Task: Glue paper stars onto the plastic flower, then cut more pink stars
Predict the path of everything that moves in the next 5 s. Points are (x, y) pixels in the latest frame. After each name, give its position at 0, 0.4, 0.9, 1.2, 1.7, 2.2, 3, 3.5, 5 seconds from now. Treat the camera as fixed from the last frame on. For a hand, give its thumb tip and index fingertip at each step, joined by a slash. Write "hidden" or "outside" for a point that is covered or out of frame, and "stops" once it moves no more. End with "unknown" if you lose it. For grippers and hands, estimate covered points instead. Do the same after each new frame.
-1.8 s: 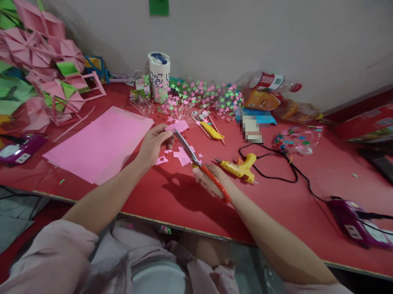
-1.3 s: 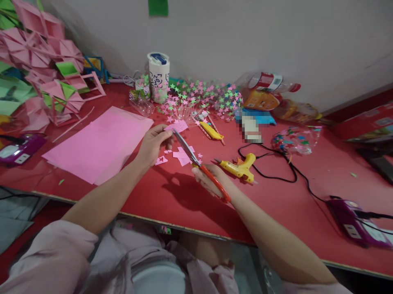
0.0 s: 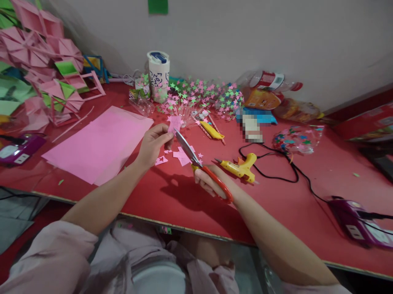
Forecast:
small pink paper piece: (176, 124) (176, 126) (175, 124) (176, 124) (176, 124) (177, 126) (178, 133) stops

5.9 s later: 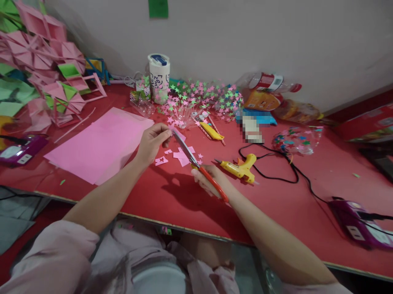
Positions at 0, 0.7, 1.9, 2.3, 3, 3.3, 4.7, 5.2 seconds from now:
small pink paper piece: (178, 135) (181, 135) (181, 134) (180, 134) (177, 125) stops

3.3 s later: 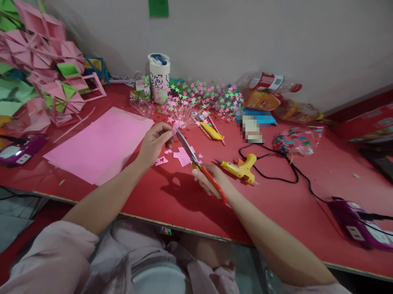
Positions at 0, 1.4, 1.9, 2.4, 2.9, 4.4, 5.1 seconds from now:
small pink paper piece: (177, 125) (177, 125) (176, 125) (176, 125) (176, 125) (177, 137) (175, 139)

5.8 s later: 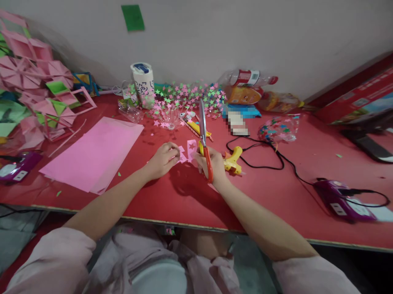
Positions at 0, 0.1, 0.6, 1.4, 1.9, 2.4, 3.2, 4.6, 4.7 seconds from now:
red-handled scissors: (205, 145) (208, 143) (200, 148) (193, 157) (188, 160) stops
small pink paper piece: (192, 149) (194, 147) (187, 151) (157, 129) (157, 128) (156, 128) stops
left hand: (179, 156)/(179, 160) (180, 160)/(181, 163) (185, 163)/(186, 161) (162, 133)/(160, 136) (161, 135)/(160, 136) (161, 134)/(159, 137) (161, 134)/(159, 137) (157, 134)/(153, 135) (157, 134)/(153, 135)
right hand: (192, 153)/(199, 158) (193, 150)/(200, 156) (190, 156)/(196, 160) (180, 163)/(191, 168) (177, 166)/(194, 170) (177, 168)/(193, 172) (177, 166)/(191, 174) stops

